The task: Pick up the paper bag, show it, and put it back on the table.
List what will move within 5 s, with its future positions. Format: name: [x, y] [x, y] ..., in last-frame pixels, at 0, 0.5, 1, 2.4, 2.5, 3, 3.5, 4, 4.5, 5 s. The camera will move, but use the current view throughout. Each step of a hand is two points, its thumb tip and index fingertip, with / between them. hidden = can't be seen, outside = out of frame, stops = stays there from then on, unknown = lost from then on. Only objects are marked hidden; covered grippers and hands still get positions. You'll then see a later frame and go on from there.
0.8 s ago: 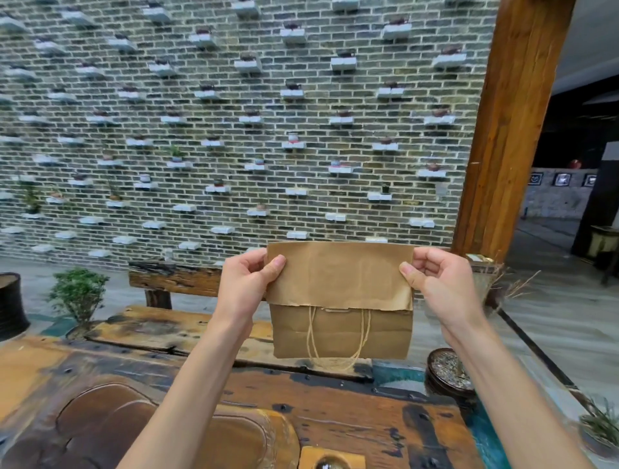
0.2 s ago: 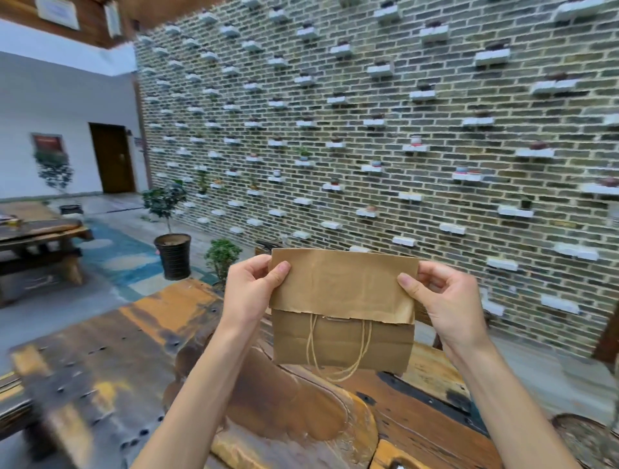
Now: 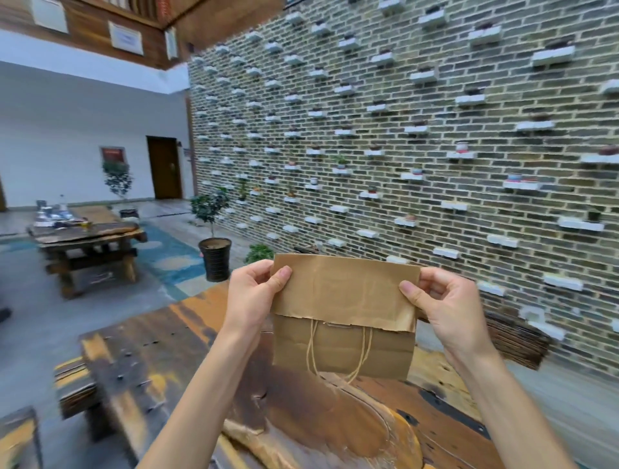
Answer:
brown paper bag: [345, 316] [211, 295] [148, 291] [158, 236] [159, 235] [176, 239] [191, 264] [186, 307] [187, 320] [187, 320]
left hand: [290, 269]/[297, 276] [156, 259]/[161, 264] [99, 262]/[104, 261] [146, 221]/[148, 221] [150, 221]/[152, 222] [175, 227]/[167, 229] [192, 256]/[182, 255] [183, 300]/[179, 299] [177, 316]/[179, 315] [187, 315]/[187, 318]
right hand: [402, 286]/[403, 276] [262, 265]/[263, 266] [196, 263]/[192, 260] [184, 227]/[178, 226] [184, 227]/[175, 225] [197, 234]/[194, 228] [208, 263]/[206, 259] [200, 312]/[200, 311] [195, 323]/[197, 324] [193, 319]/[192, 324]

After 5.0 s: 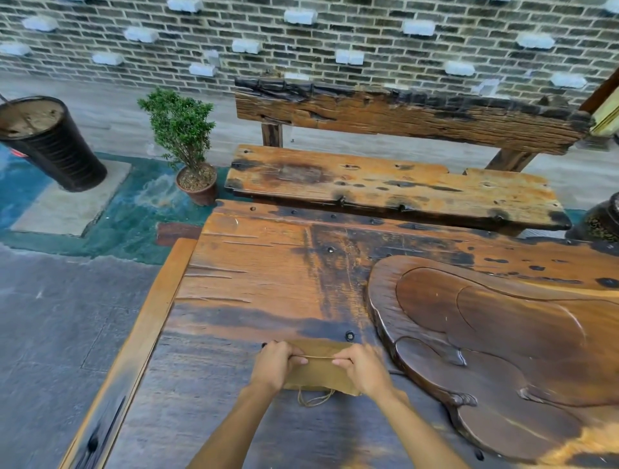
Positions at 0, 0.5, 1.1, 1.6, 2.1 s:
left hand: [306, 357]/[305, 359] [299, 357]/[297, 358] [289, 358]/[292, 356] [282, 361]/[285, 360] [284, 361]/[281, 348]
right hand: [334, 359]/[343, 370] [338, 356]/[342, 355] [351, 358]/[350, 358] [362, 364]/[355, 367] [358, 368]/[358, 355]

